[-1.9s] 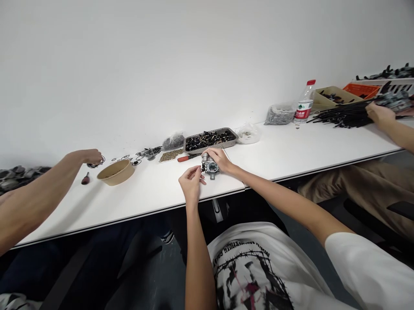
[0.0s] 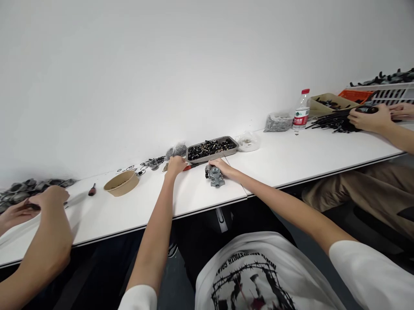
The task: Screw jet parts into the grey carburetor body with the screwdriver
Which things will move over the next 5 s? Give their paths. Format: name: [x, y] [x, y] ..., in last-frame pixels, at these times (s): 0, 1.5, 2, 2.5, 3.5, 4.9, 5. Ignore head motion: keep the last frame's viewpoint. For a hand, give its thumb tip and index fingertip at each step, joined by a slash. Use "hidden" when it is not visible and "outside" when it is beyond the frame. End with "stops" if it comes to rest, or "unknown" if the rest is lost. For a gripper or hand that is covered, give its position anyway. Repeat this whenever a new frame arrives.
red-handled screwdriver: [188, 168] [149, 167] [154, 168] [155, 157] [162, 152] [166, 145] [169, 146]
left hand: [188, 163]/[186, 163] [154, 163]/[153, 165] [156, 164]/[155, 166] [155, 158]/[155, 159] [155, 158]/[155, 156] [169, 154]/[168, 155] [171, 154]/[171, 155]
right hand: [208, 163]/[208, 169] [232, 139]/[230, 139] [249, 145]/[244, 146] [252, 143]/[247, 145] [233, 133]/[230, 135] [216, 147]/[216, 149] [216, 148]/[216, 150]

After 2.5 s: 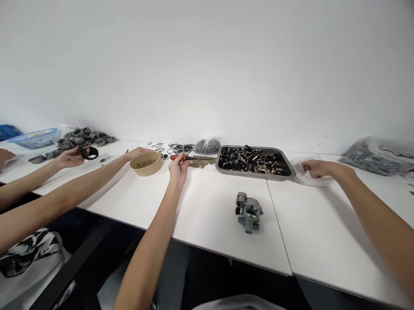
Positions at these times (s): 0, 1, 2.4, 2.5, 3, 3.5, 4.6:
red-handled screwdriver: [184, 158] [192, 147] [201, 147] [204, 150] stops
round brass disc: hidden hidden [267, 172] [265, 174] [260, 176] [260, 177] [259, 181]
left hand: [183, 152]/[183, 153] [184, 149]/[184, 147] [200, 153]/[199, 153] [202, 154]/[201, 154] [202, 153]/[200, 153] [194, 150]/[192, 151] [195, 151]/[193, 152]
right hand: [316, 174]/[306, 172] [299, 155]/[291, 155] [267, 171]/[264, 172] [266, 172]/[263, 173] [262, 175]/[259, 176] [261, 176]/[260, 176] [260, 178]/[258, 180]

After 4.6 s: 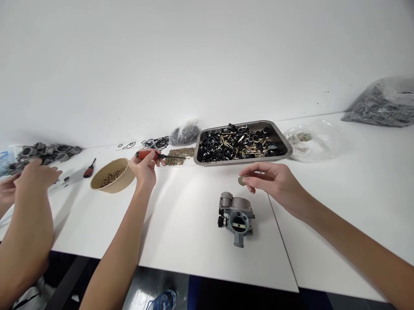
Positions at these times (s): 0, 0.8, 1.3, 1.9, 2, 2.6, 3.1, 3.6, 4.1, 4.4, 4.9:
red-handled screwdriver: [153, 155] [158, 155] [157, 155] [152, 154] [153, 154] [153, 155] [154, 155] [154, 155] [148, 150] [156, 123] [202, 121]
round brass disc: [242, 181] [240, 184] [239, 185] [239, 209] [239, 216] hidden hidden [239, 224] stops
small brass screw: hidden hidden hidden hidden hidden hidden hidden hidden hidden [208, 156] [242, 172]
left hand: [155, 152]/[154, 154] [162, 152]/[159, 153] [157, 151]/[156, 153] [153, 151]/[153, 153] [154, 151]/[153, 153] [155, 152]/[155, 154] [155, 150]/[154, 154] [155, 151]/[155, 154] [147, 145]/[149, 148] [156, 117]/[160, 121] [209, 114]/[212, 120]
right hand: [242, 178]/[241, 178] [242, 181]/[239, 181] [241, 182]/[240, 182] [240, 207]/[238, 205] [241, 215]/[237, 213] [240, 224]/[231, 221] [239, 224]/[229, 221] [237, 221]/[228, 216] [243, 241]/[222, 195] [243, 240]/[220, 196] [237, 185]/[232, 180]

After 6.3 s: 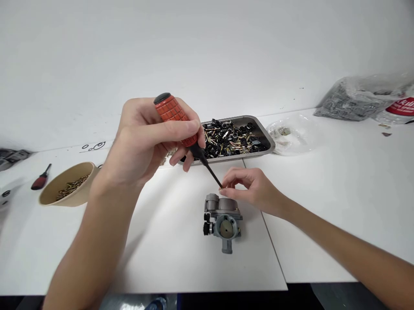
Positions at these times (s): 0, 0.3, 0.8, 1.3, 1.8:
red-handled screwdriver: [184, 129] [187, 132] [180, 136] hidden [214, 169]
small brass screw: [223, 188] [223, 191] [221, 209] hidden hidden
left hand: [197, 127]/[203, 136] [202, 128]/[207, 141] [207, 123]/[207, 149] unknown
right hand: [220, 192]/[224, 192] [222, 194]/[224, 193] [225, 216]/[223, 208] [220, 252]/[198, 223] [218, 242]/[203, 225]

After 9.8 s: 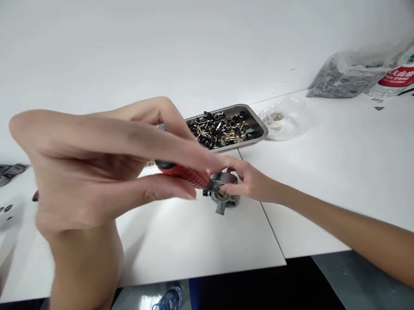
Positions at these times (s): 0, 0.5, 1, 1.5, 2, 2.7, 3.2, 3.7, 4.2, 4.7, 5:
red-handled screwdriver: hidden hidden [194, 156] [185, 171] hidden hidden hidden hidden hidden hidden [192, 158]

